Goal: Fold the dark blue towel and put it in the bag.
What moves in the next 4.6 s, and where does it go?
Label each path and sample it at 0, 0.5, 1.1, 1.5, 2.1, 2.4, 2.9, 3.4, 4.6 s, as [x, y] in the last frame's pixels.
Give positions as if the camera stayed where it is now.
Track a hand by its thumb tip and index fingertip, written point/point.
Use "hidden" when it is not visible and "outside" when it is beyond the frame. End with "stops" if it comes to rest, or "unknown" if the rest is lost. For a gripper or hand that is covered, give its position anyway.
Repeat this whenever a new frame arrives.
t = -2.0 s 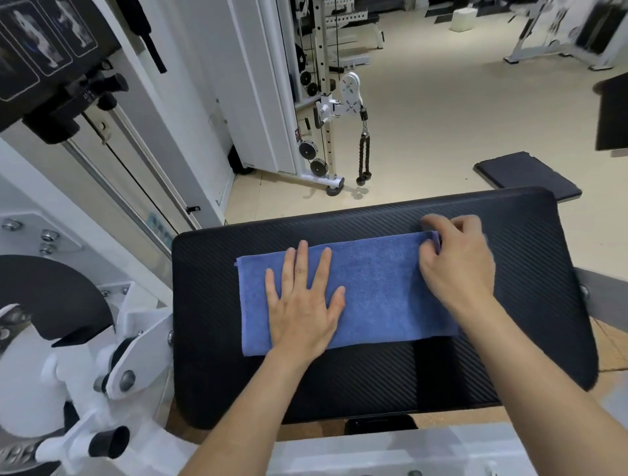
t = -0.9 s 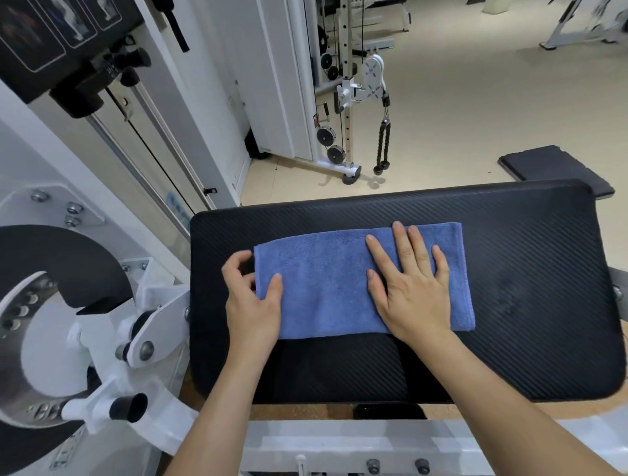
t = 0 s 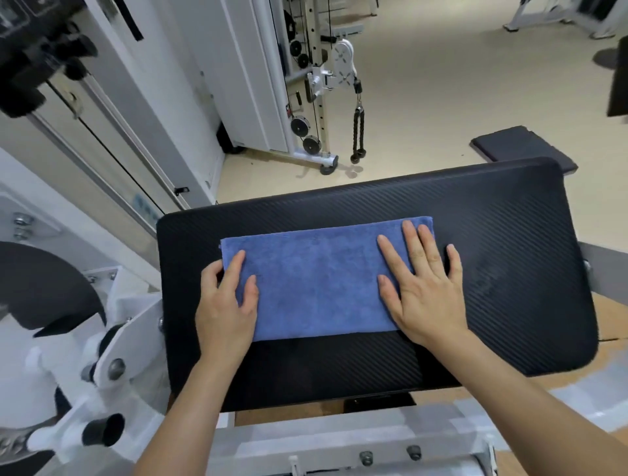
blue towel: [332, 281] [344, 282] [382, 271] [380, 269] [380, 266] [382, 275] [393, 283] [400, 357] [360, 345]
left hand: [251, 279]/[240, 252] [249, 301]/[240, 251] [414, 317]/[417, 231] [399, 291]/[392, 252] [412, 292]/[408, 247] [400, 269]/[407, 235] [372, 250]/[370, 235] [383, 335]/[387, 235] [325, 354]/[320, 356]
right hand: [383, 275]/[386, 236] [298, 292]/[300, 249] [411, 281]/[402, 278] [427, 264]/[427, 243] [427, 283]/[424, 250] [422, 287]/[419, 257] [406, 300]/[438, 272] [393, 342]/[382, 340] [384, 366]/[386, 356]

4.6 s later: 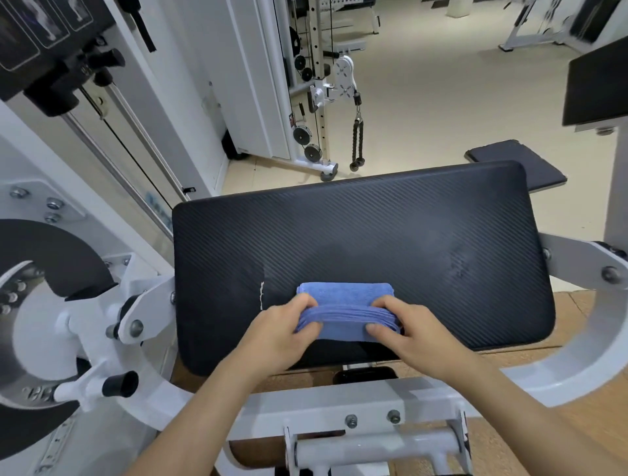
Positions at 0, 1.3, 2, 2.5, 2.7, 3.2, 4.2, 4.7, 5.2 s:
blue towel: [346, 311] [346, 297] [366, 297] outside outside hidden outside outside outside
left hand: [317, 318]/[312, 320] [333, 319]/[343, 296] [346, 301]/[346, 286] outside/[226, 428] outside outside outside outside outside
right hand: [366, 327]/[369, 320] [382, 329]/[370, 292] [372, 299]/[367, 286] [228, 466]/[222, 437] outside unknown

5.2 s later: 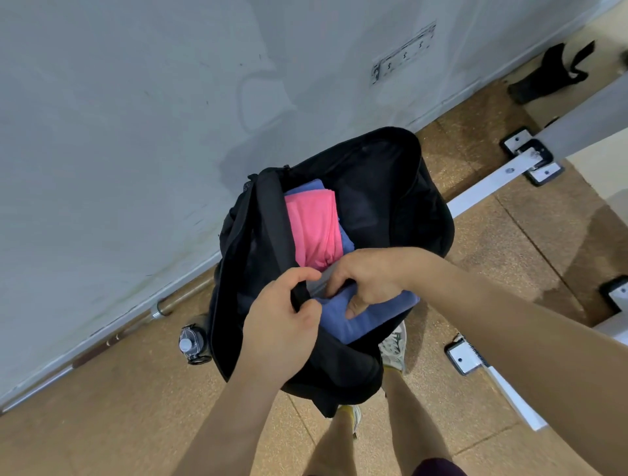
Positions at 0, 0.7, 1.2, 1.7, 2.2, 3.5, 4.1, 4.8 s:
blue towel: [361, 314] [369, 296] [381, 287] [381, 287] [381, 287] hidden hidden hidden
black backpack: [324, 265] [320, 272] [326, 275] [326, 275] [184, 431] hidden hidden hidden
left hand: [311, 305]/[326, 273] [343, 287]/[346, 247] [267, 277]/[263, 238] [226, 323]/[215, 269] unknown
right hand: [344, 318]/[323, 302] [368, 305]/[360, 277] [419, 195]/[435, 182] [432, 187]/[420, 179] [117, 241]/[120, 317] unknown

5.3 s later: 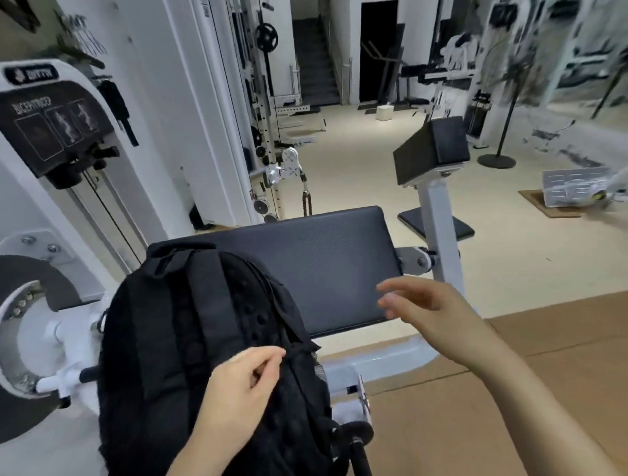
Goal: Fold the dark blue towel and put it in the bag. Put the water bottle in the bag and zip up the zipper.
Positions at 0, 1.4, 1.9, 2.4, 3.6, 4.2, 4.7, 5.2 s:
black shaker bottle with orange cap: hidden hidden hidden [251, 11] outside outside [149, 86] [282, 136]
left hand: [279, 363]/[294, 358] [472, 160]/[474, 153] [383, 99]/[382, 97] [274, 95]/[274, 86] outside [53, 28]/[6, 13] [187, 95]/[173, 70] [290, 140]/[290, 147]
right hand: [383, 297]/[373, 292] [513, 127]/[506, 118] [420, 122]/[409, 130] [297, 87]/[294, 89] outside outside [171, 61]/[147, 58] [277, 134]/[266, 142]

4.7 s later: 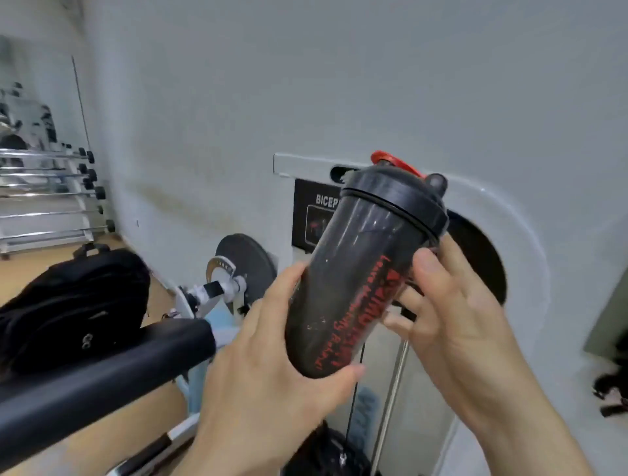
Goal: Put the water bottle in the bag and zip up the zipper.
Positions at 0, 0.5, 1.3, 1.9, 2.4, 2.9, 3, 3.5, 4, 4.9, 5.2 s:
black backpack: [77, 309] [77, 309] [77, 309] [77, 309] [77, 309] [77, 309] [77, 309] [77, 309] [77, 309] [87, 313] [101, 309]
black shaker bottle with orange cap: [363, 267] hidden hidden hidden outside outside outside outside outside outside [2, 191]

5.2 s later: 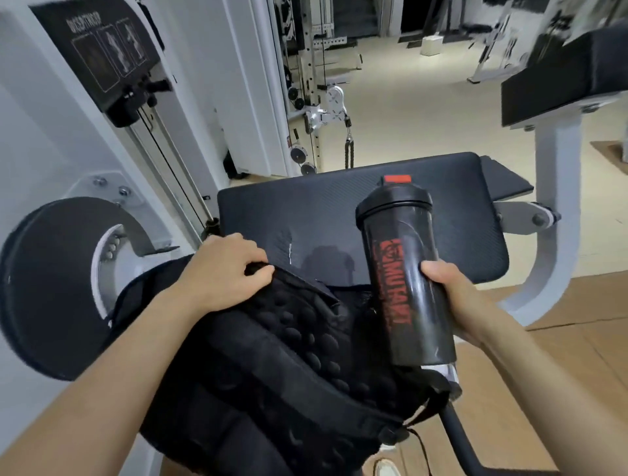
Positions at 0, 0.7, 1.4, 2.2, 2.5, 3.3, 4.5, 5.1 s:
black backpack: [275, 363] [263, 377] [264, 360] [283, 361] [281, 366] [281, 368] [311, 355] [331, 354]
black shaker bottle with orange cap: [406, 275] [402, 270] [377, 252] [349, 246] [336, 259] [338, 275] [391, 297] [393, 283]
left hand: [274, 263]/[266, 272] [350, 328]/[321, 330] [362, 335]/[366, 325] [369, 213]/[342, 172] [350, 225]/[307, 200] [342, 267]/[314, 225] [382, 290]/[346, 273] [398, 270]/[385, 252]
right hand: [421, 278]/[389, 277] [410, 263]/[387, 266] [380, 230]/[368, 251] [361, 283]/[367, 247] [370, 302]/[363, 293] [378, 296]/[389, 307] [408, 293]/[402, 290] [380, 317]/[389, 246]

